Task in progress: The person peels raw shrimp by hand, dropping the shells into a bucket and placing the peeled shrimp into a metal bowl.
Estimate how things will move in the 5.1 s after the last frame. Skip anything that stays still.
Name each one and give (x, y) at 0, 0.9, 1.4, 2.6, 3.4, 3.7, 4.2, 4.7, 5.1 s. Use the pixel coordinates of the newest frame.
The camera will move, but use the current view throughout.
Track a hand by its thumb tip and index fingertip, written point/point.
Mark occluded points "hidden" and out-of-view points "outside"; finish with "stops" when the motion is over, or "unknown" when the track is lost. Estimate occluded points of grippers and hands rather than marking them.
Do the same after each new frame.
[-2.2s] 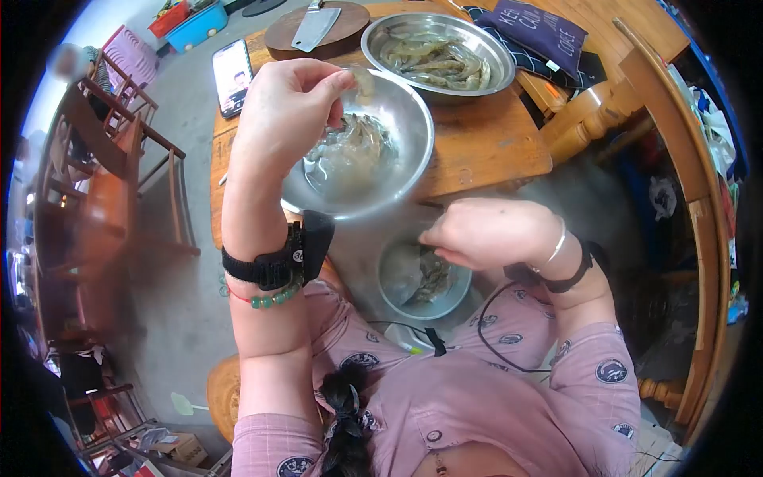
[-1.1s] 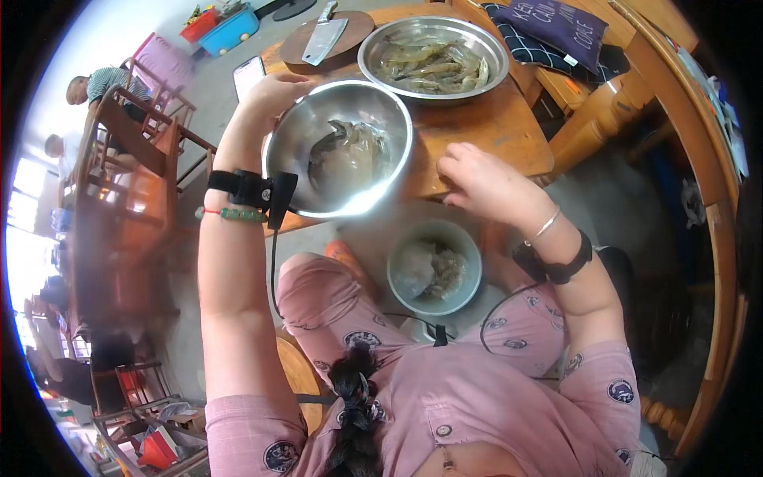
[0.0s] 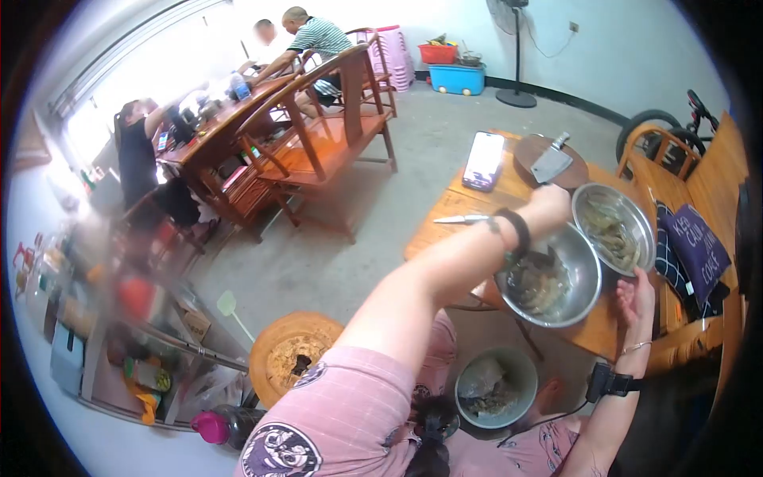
raw grey shrimp: hidden hidden hidden (613, 226) (597, 234) (599, 234) stops
left hand: (557, 212)/(555, 209) (593, 184)/(594, 185) (588, 196)/(592, 199) (597, 229)/(597, 223) (596, 232)/(598, 227) (595, 236)/(593, 226) (596, 240)/(594, 230) (601, 244)/(598, 232) (604, 241)/(602, 227)
right hand: (639, 262)/(627, 272) (599, 343)/(610, 305) (627, 271)/(629, 266) (630, 224)/(631, 227) (597, 245)/(605, 244) (599, 244)/(608, 245) (601, 239)/(597, 253) (607, 240)/(606, 262) (616, 233)/(614, 258)

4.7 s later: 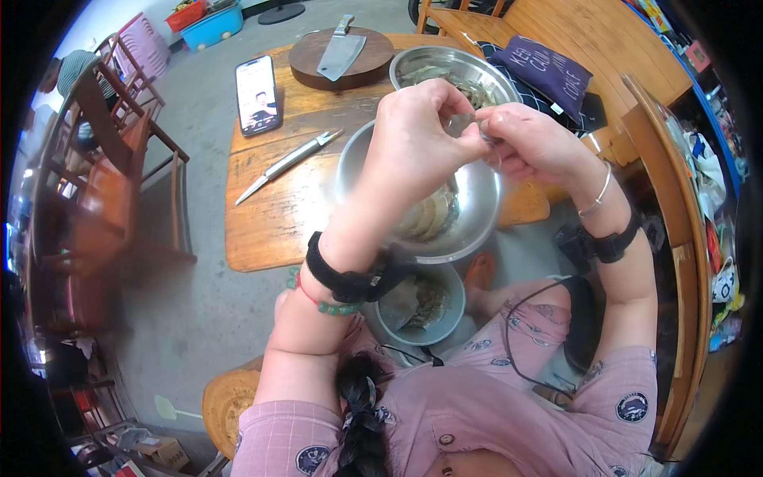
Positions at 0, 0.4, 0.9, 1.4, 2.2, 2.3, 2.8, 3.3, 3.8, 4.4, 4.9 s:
raw grey shrimp: (466, 123) (471, 121) (466, 116) (465, 124) (434, 123) (435, 123) (440, 126) (440, 123) (447, 130) (477, 129) (463, 126)
left hand: (471, 128)/(460, 113) (477, 123)/(466, 106) (463, 115)/(452, 99) (465, 123)/(453, 110) (432, 113)/(423, 87) (431, 114)/(424, 91) (428, 117)/(424, 93) (427, 113)/(425, 101) (433, 121)/(434, 110) (459, 122)/(459, 114) (462, 132)/(458, 133)
right hand: (478, 119)/(490, 148) (491, 107)/(502, 141) (473, 122)/(477, 140) (479, 142)/(492, 138) (490, 290)/(490, 275) (490, 275)/(493, 263) (453, 194)/(447, 183) (485, 195)/(483, 189) (472, 306)/(482, 292) (480, 145)/(485, 122) (464, 145)/(479, 134)

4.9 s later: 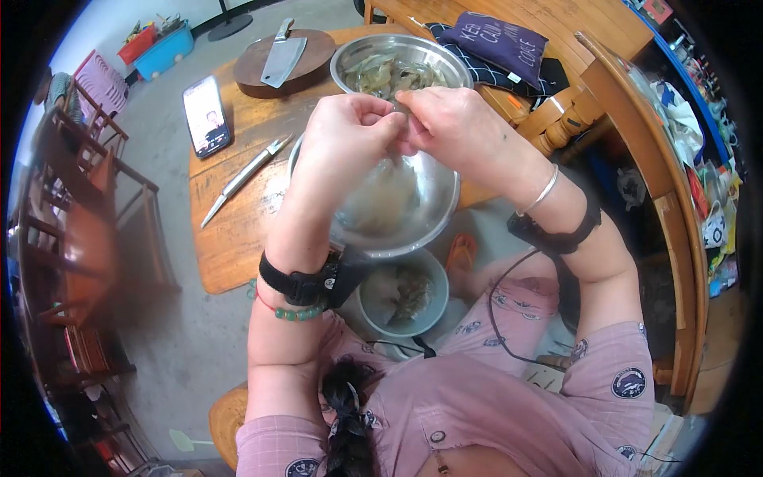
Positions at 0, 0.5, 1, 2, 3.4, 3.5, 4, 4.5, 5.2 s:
left hand: (401, 116)/(399, 117) (403, 114)/(406, 117) (397, 114)/(398, 113) (396, 100)/(394, 97) (402, 102)/(402, 101) (397, 99)/(398, 96) (402, 97)/(398, 99) (399, 100)/(401, 104) (403, 103)/(405, 97)
right hand: (405, 129)/(418, 115) (414, 121)/(414, 106) (402, 125)/(410, 113) (401, 123)/(393, 90) (419, 102)/(408, 88) (418, 108)/(406, 89) (414, 106)/(398, 88) (409, 111)/(403, 99) (411, 106)/(407, 96)

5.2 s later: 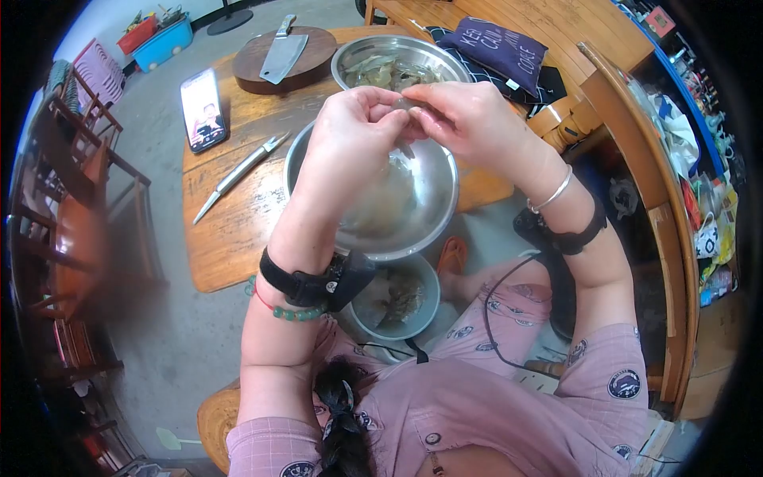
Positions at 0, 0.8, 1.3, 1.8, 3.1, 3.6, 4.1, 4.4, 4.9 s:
raw grey shrimp: (408, 106) (412, 104) (414, 103) (425, 93) (409, 77) (416, 83) (404, 79) (408, 74) (411, 76)
left hand: (407, 106)/(409, 99) (412, 104)/(407, 100) (410, 102)/(410, 99) (414, 87)/(422, 92) (408, 87)/(415, 109) (400, 81)/(400, 83) (390, 74)/(392, 81) (392, 72)/(391, 71) (398, 77)/(399, 58)
right hand: (416, 108)/(412, 98) (423, 109)/(415, 90) (429, 101)/(417, 85) (440, 76)/(423, 77) (419, 77)/(406, 71) (413, 92)/(398, 82) (414, 86)/(402, 79) (418, 75)/(403, 68) (413, 88)/(400, 100)

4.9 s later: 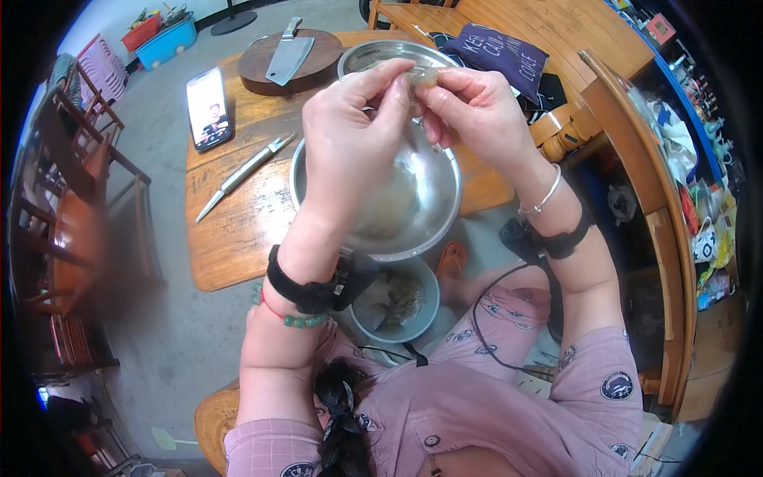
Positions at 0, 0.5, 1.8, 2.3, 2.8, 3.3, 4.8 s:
raw grey shrimp: (421, 81) (420, 80) (427, 85) (422, 87) (423, 93) (398, 90) (422, 104)
left hand: (408, 81)/(409, 63) (405, 84)/(405, 70) (418, 91)/(412, 68) (413, 89)/(425, 95) (396, 89)/(423, 91) (386, 88)/(382, 81) (419, 102)/(416, 97)
right hand: (422, 92)/(409, 104) (429, 88)/(415, 105) (430, 100)/(432, 109) (434, 92)/(429, 110) (452, 78)/(439, 107) (413, 104)/(403, 78) (432, 98)/(428, 93)

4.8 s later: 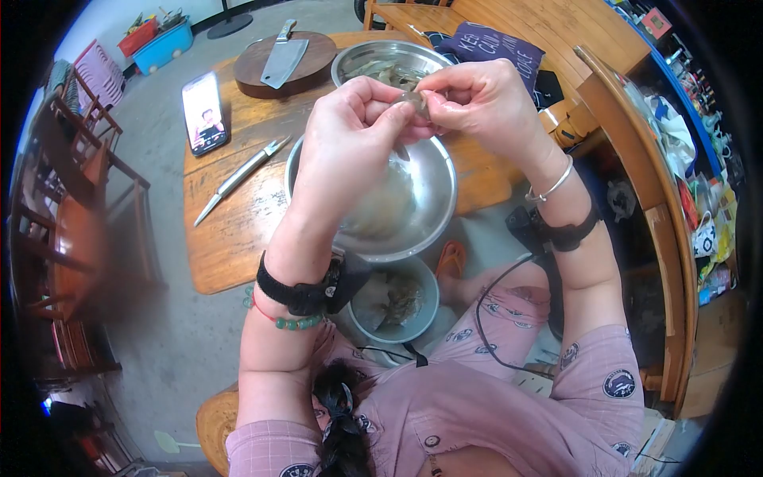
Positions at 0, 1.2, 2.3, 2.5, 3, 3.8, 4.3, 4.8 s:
raw grey shrimp: (414, 104) (410, 98) (406, 83) (409, 83) (404, 81) (405, 86) (424, 96) (408, 88)
left hand: (410, 101)/(407, 96) (402, 98)/(401, 89) (407, 87)/(407, 71) (405, 90)/(408, 72) (403, 85)/(412, 74) (403, 84)/(402, 77) (407, 92)/(410, 77) (386, 80)/(383, 67)
right hand: (423, 98)/(420, 92) (426, 98)/(414, 93) (421, 92)/(416, 86) (420, 97)/(416, 84) (425, 84)/(413, 80) (420, 87)/(417, 75) (436, 79)/(422, 82) (411, 134)/(399, 137)

